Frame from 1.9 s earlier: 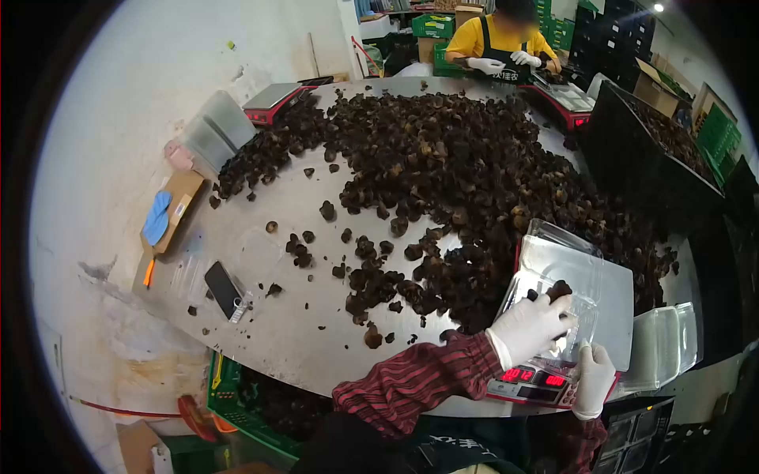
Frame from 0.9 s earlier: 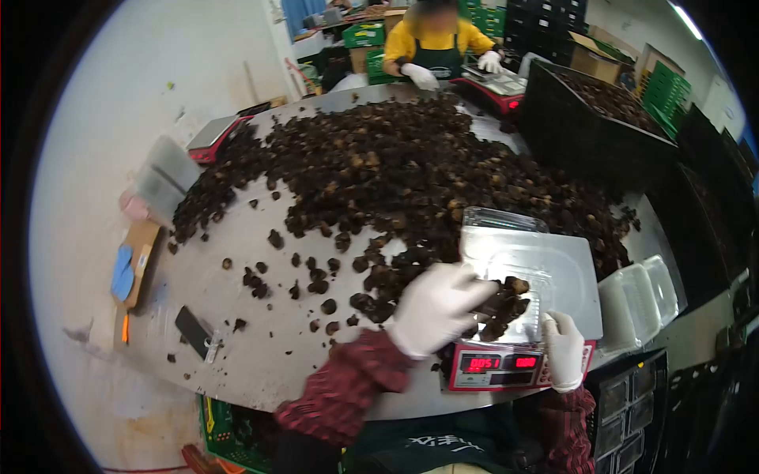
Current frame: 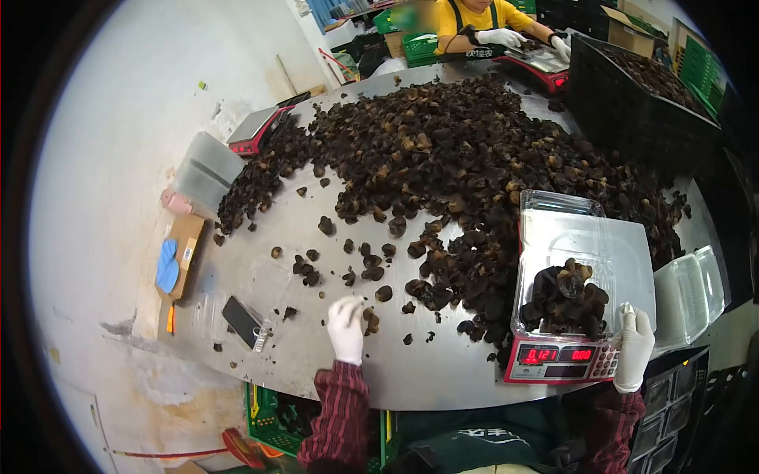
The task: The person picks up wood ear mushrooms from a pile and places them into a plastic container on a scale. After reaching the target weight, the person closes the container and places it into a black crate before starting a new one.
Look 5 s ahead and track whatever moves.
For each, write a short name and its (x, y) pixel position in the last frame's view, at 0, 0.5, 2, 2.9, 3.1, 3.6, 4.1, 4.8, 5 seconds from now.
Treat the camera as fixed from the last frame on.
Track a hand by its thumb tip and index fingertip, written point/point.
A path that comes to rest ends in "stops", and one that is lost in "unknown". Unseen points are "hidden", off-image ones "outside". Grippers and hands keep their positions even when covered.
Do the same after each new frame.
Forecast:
left hand: (360, 309)/(360, 301) (387, 260)/(383, 257) (580, 321)/(600, 290) (531, 288)/(543, 269) (566, 278)/(576, 263) (397, 349)/(407, 338) (422, 331)/(426, 302) (584, 287)/(596, 277) (604, 320)/(620, 297)
right hand: (629, 308)/(621, 312) (618, 314)/(616, 311) (608, 316)/(618, 308) (581, 292)/(602, 273) (588, 287)/(594, 286) (646, 293)/(644, 296) (645, 304)/(641, 309) (629, 308)/(626, 313) (630, 310)/(627, 315)

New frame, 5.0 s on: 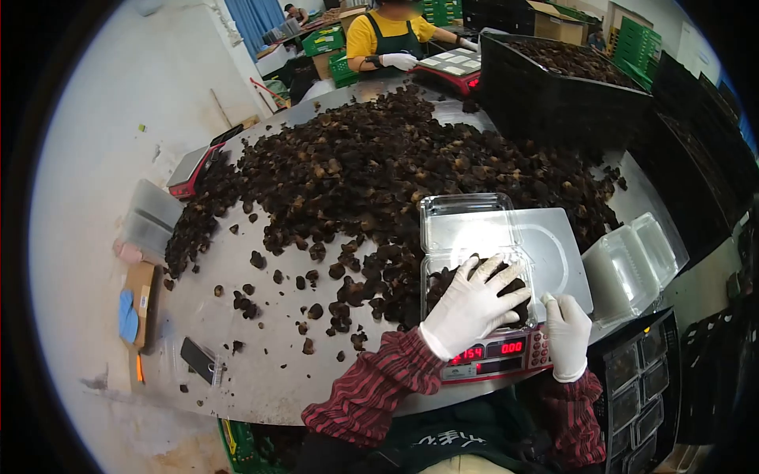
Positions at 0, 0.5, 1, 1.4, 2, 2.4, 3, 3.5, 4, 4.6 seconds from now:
clear plastic clamshell container: (473, 255) (473, 255) (473, 255) (475, 266) (475, 297) (475, 299) (686, 410) (648, 446) hidden hidden
left hand: (514, 314)/(526, 288) (384, 277)/(380, 273) (437, 276)/(441, 254) (436, 234)/(425, 203) (431, 335)/(415, 293) (427, 338)/(410, 295) (490, 397)/(505, 382) (469, 402)/(477, 387) (396, 318)/(401, 301) (416, 227)/(416, 210)
right hand: (548, 298)/(547, 303) (554, 297)/(553, 302) (557, 300)/(555, 306) (555, 302)/(552, 309) (531, 315)/(525, 331) (523, 325)/(518, 330) (680, 437)/(672, 441) (646, 409)/(631, 420) (606, 280)/(622, 288) (606, 281)/(622, 292)

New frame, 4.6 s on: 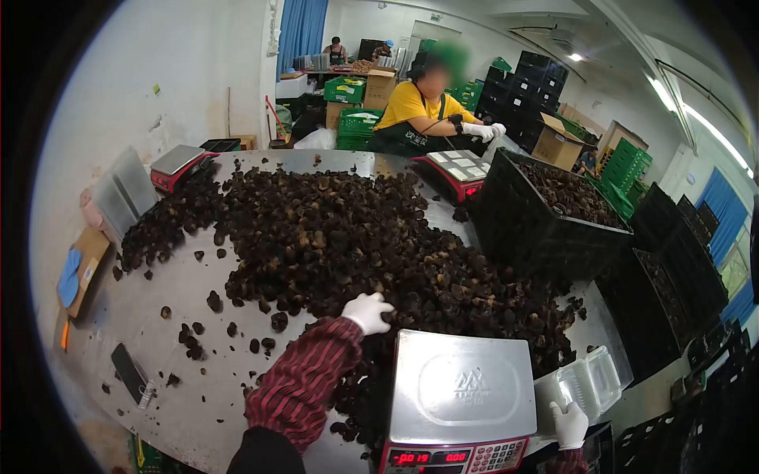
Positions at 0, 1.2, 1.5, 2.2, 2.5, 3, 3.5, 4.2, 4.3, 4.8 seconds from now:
clear plastic clamshell container: hidden (580, 386) (590, 354) (466, 378) stops
left hand: (386, 330)/(389, 311) (325, 457)/(330, 444) (325, 455)/(328, 443) (325, 444)/(331, 431) (302, 432)/(319, 415) (309, 443)/(320, 423) (337, 325)/(332, 319) (229, 450)/(215, 417) (262, 440)/(247, 404) (268, 431)/(264, 423)
right hand: (552, 405)/(565, 415) (562, 406)/(574, 410) (546, 414)/(551, 421) (515, 430)/(519, 440) (509, 430)/(512, 440) (521, 429)/(522, 440) (528, 430)/(527, 444) (522, 425)/(518, 438) (518, 427)/(516, 437) (506, 425)/(503, 426)

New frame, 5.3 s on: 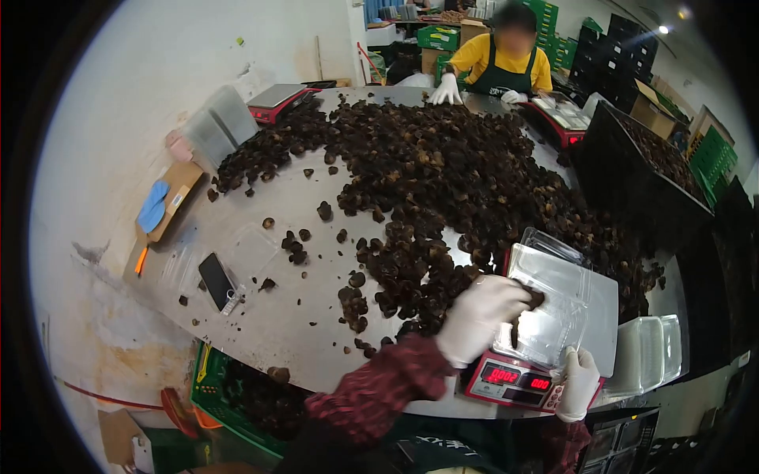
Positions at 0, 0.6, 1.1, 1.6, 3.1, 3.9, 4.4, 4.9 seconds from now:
handful of wood ear mushrooms: (525, 306) (543, 326) (543, 326) (543, 326) hidden hidden hidden hidden
left hand: (513, 310)/(517, 298) (380, 363)/(382, 341) (382, 301)/(386, 285) (387, 283)/(398, 274) (450, 270)/(459, 263) (409, 311)/(417, 297) (514, 314)/(535, 302) (426, 323)/(433, 311)
right hand: (572, 348)/(566, 349) (595, 346)/(584, 349) (599, 357)/(589, 358) (577, 348)/(572, 349) (589, 345)/(585, 344) (589, 349)/(587, 346) (578, 348)/(577, 344) (595, 353)/(590, 352)

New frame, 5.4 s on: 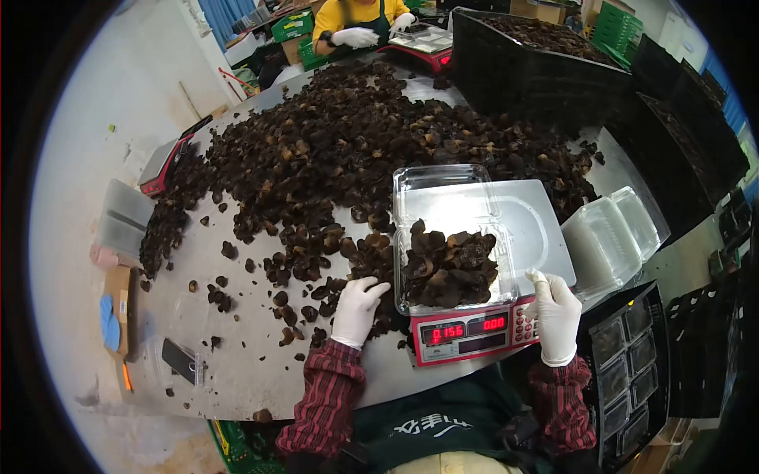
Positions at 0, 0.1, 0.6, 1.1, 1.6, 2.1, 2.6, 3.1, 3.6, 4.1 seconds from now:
clear plastic clamshell container: (449, 242) (449, 242) (449, 242) (447, 238) (449, 234) (449, 236) (447, 266) (451, 265) (667, 385) (618, 444)
left hand: (376, 301)/(384, 285) (370, 296)/(374, 283) (428, 269)/(443, 250) (400, 202)/(392, 180) (407, 266)/(409, 258) (422, 213)/(423, 203) (406, 293)/(402, 262) (407, 313)/(386, 272) (472, 352)/(476, 338) (454, 351)/(462, 340)
right hand: (534, 278)/(530, 277) (537, 279)/(533, 278) (528, 281)/(525, 283) (505, 293)/(510, 300) (439, 301)/(457, 310) (519, 289)/(524, 292) (524, 284)/(507, 303) (507, 301)/(502, 311) (677, 410)/(667, 415) (615, 439)/(605, 449)

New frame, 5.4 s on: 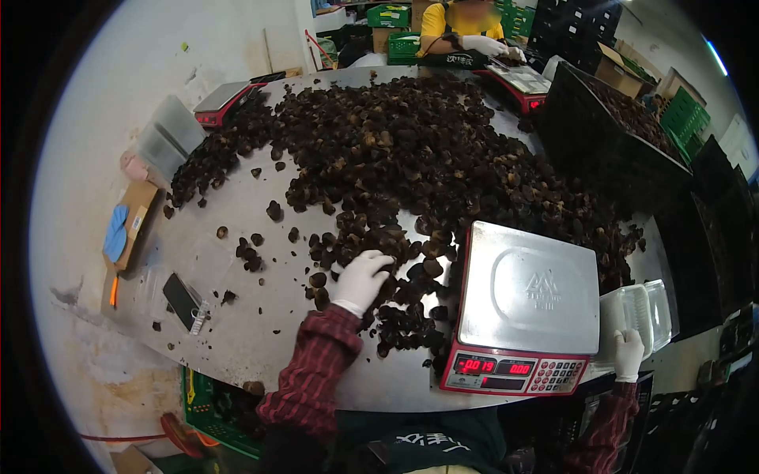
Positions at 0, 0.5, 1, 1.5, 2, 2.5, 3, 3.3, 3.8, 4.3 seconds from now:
clear plastic clamshell container: (634, 314) (638, 317) (546, 285) stops
left hand: (386, 274)/(391, 260) (391, 304)/(389, 290) (387, 301)/(387, 290) (392, 296)/(393, 289) (390, 304)/(397, 292) (313, 322)/(314, 318) (281, 348)/(276, 341) (381, 297)/(370, 285) (231, 367)/(228, 353) (387, 344)/(386, 337)
right hand: (617, 332)/(623, 339) (627, 332)/(631, 341) (542, 358)/(566, 345) (581, 352)/(587, 357) (588, 353)/(589, 362) (602, 354)/(597, 363) (601, 353)/(594, 362) (608, 364)/(601, 373) (602, 355)/(594, 364) (595, 357)/(589, 368)

